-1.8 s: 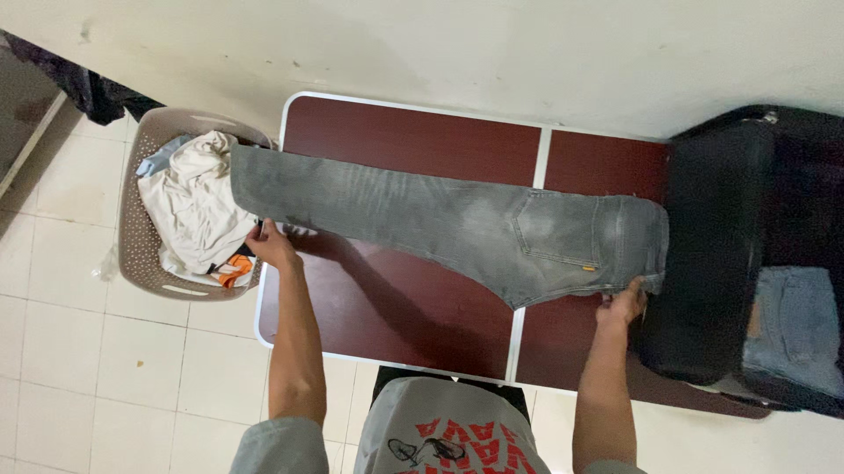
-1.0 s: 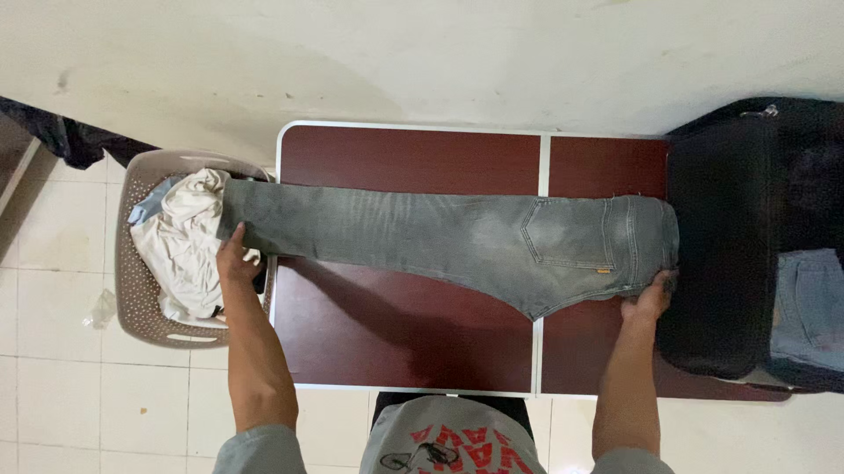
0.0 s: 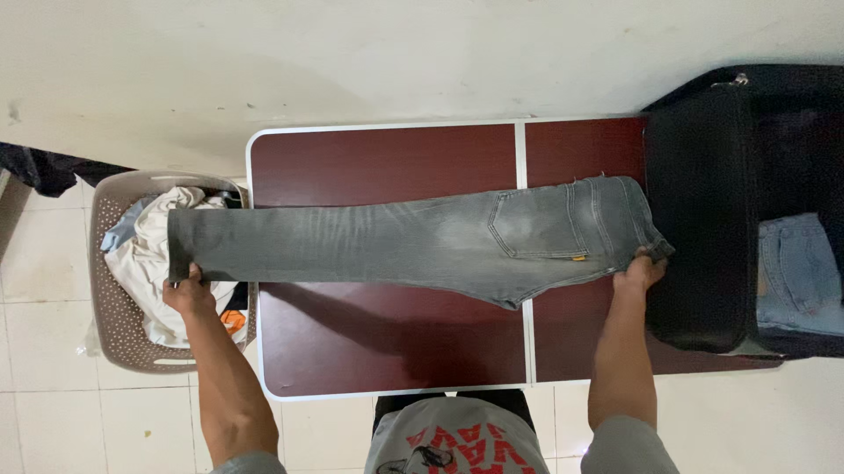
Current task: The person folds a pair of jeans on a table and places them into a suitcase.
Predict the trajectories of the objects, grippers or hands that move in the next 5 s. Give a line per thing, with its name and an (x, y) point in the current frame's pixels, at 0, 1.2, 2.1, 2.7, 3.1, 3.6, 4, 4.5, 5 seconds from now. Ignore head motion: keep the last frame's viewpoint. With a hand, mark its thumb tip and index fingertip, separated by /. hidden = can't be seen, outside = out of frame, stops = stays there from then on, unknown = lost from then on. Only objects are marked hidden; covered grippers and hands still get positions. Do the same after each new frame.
gray jeans: (442, 244) (457, 245) (466, 242) (478, 244) (472, 244) (479, 243) (476, 239) (479, 245) (478, 247)
left hand: (193, 259)/(177, 254) (517, 315)/(512, 307) (542, 287)/(513, 248) (572, 238)/(553, 208) (594, 235)/(567, 198) (582, 241)/(560, 205) (527, 232)/(503, 205) (434, 229)/(407, 208) (363, 239)/(333, 223)
right hand: (642, 250)/(666, 254) (647, 243)/(650, 239) (597, 226)/(610, 203) (635, 181)/(639, 163) (620, 173)/(622, 172) (631, 172)/(639, 163) (590, 200)/(606, 173) (593, 197)/(610, 171) (584, 198)/(600, 171)

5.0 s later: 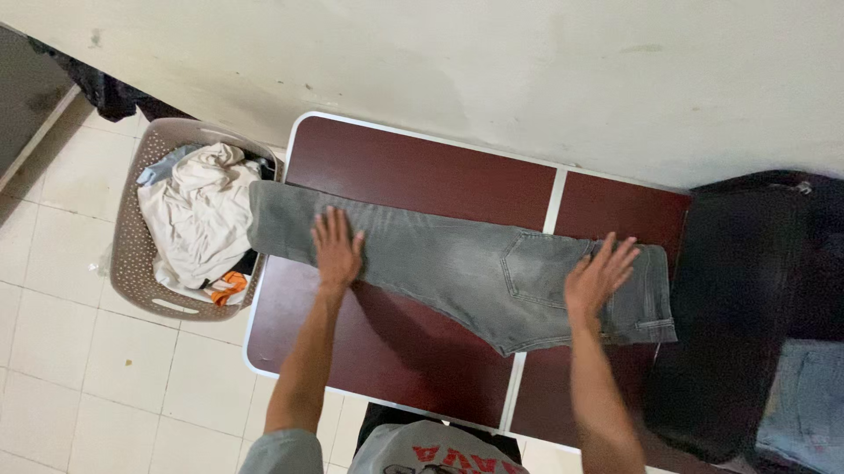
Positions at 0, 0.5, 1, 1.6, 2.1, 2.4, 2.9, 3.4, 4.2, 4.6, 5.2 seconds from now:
gray jeans: (470, 273) (454, 269) (452, 269) (461, 267) (457, 268) (454, 267) (449, 262) (480, 275) (488, 275) stops
left hand: (362, 233)/(339, 210) (361, 239)/(339, 215) (294, 231)/(270, 211) (251, 227)/(261, 237) (248, 227)/(258, 227) (233, 227)/(239, 221) (250, 229)/(245, 220) (364, 274)/(363, 247) (377, 259)/(377, 252) (384, 263)/(381, 252) (386, 274)/(390, 259)
right hand: (587, 255)/(610, 232) (440, 272)/(452, 248) (431, 275)/(449, 248) (436, 274)/(454, 248) (437, 274)/(456, 248) (437, 273)/(455, 247) (432, 270)/(449, 243) (407, 248)/(408, 241) (394, 251)/(404, 237) (405, 247)/(406, 234) (394, 246)/(411, 234)

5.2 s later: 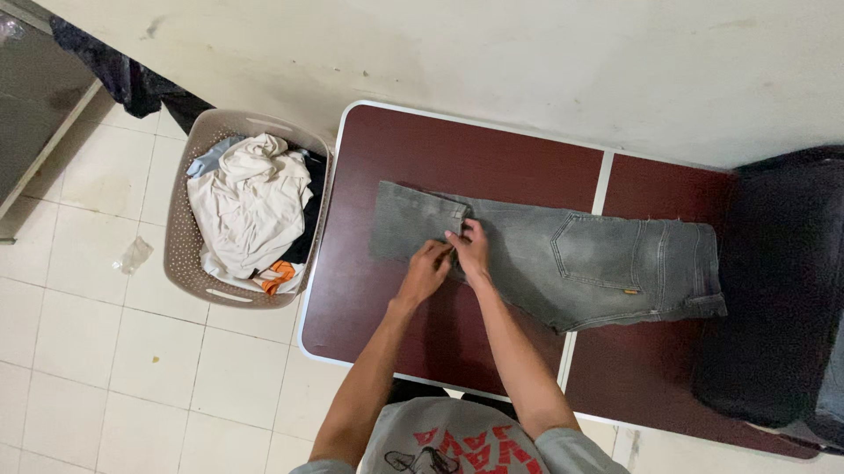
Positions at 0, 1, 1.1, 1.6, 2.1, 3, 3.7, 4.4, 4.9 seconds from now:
left hand: (442, 261)/(446, 245) (357, 252)/(346, 228) (369, 254)/(356, 221) (372, 257)/(362, 222) (358, 261)/(355, 223) (371, 240)/(365, 230) (386, 217)/(383, 196) (409, 221)/(393, 194) (414, 233)/(387, 200)
right hand: (446, 233)/(460, 221) (431, 206)/(436, 196) (438, 211)/(446, 199) (420, 225)/(433, 230) (427, 230)/(435, 232) (441, 233)/(456, 225) (444, 239)/(465, 217) (441, 245)/(455, 215) (413, 233)/(423, 207)

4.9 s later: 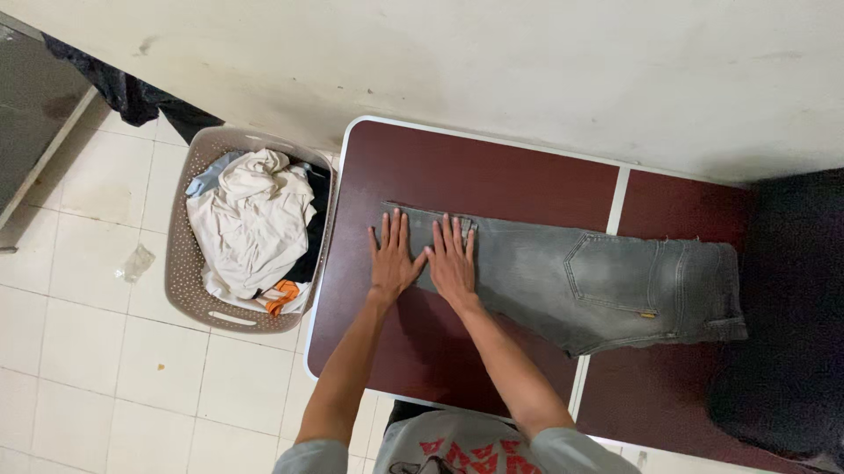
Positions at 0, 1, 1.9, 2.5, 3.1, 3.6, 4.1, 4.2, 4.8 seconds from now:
gray jeans: (562, 282) (564, 283) (556, 283) (579, 287) (606, 296) (595, 290) (594, 291) (593, 291) (587, 290)
left hand: (428, 250)/(400, 216) (421, 246)/(402, 217) (391, 236)/(374, 231) (453, 251)/(437, 225) (552, 296)/(544, 255) (573, 296)/(553, 263) (510, 269)/(504, 259) (488, 264)/(475, 253) (478, 269)/(464, 258)
right hand: (427, 250)/(437, 223) (437, 249)/(456, 224) (450, 262)/(468, 238) (484, 254)/(482, 245) (502, 292)/(496, 274) (554, 269)/(529, 269) (550, 273)/(564, 266) (557, 269)/(571, 263) (556, 275)/(564, 265)

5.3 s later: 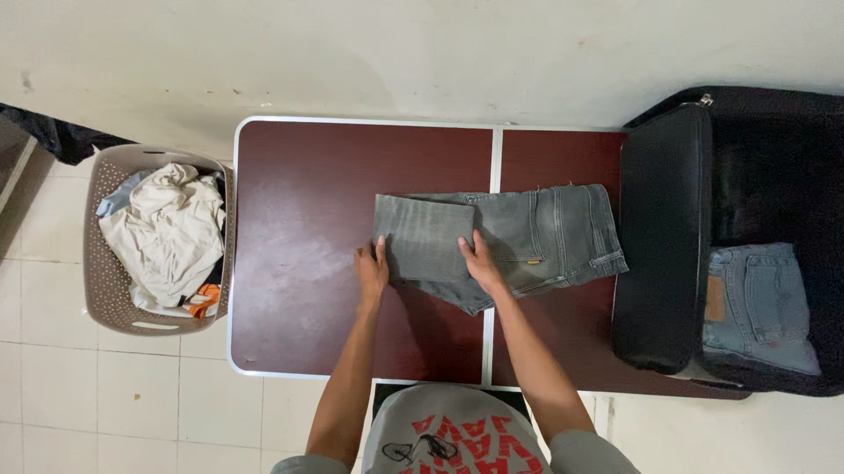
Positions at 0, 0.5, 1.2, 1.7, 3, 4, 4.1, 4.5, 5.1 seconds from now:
gray jeans: (496, 244) (493, 244) (495, 245) (495, 241) (497, 246) (495, 245) (497, 244) (481, 244) (431, 245)
left hand: (381, 241)/(371, 236) (385, 241)/(369, 230) (439, 236)/(419, 206) (439, 236)/(411, 208) (427, 238)/(411, 210) (389, 233)/(363, 220) (390, 235)/(365, 225) (379, 232)/(360, 237) (332, 226)/(317, 225)
right hand: (461, 238)/(475, 229) (455, 238)/(473, 225) (440, 235)/(449, 209) (439, 233)/(452, 209) (428, 244)/(431, 218) (486, 247)/(499, 222) (509, 248)/(524, 224) (527, 257)/(545, 237) (478, 264)/(492, 245)

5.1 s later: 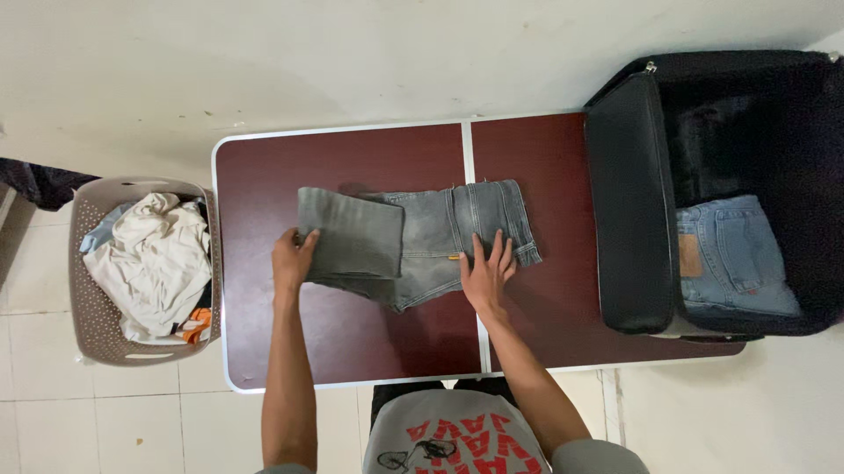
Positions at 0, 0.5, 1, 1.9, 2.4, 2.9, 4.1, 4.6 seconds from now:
gray jeans: (415, 242) (460, 235) (467, 236) (478, 235) (481, 239) (485, 239) (483, 236) (478, 239)
left hand: (316, 234)/(302, 235) (426, 242)/(406, 221) (458, 240)/(460, 228) (446, 228)/(429, 233) (444, 218)/(424, 222) (477, 218)/(454, 193) (482, 217)/(452, 190) (428, 188)/(425, 176)
right hand: (463, 255)/(475, 236) (447, 233)/(438, 222) (471, 230)/(470, 221) (525, 220)/(534, 214) (527, 220)/(543, 202) (495, 217)/(509, 188) (495, 215)/(517, 186) (496, 215)/(519, 186)

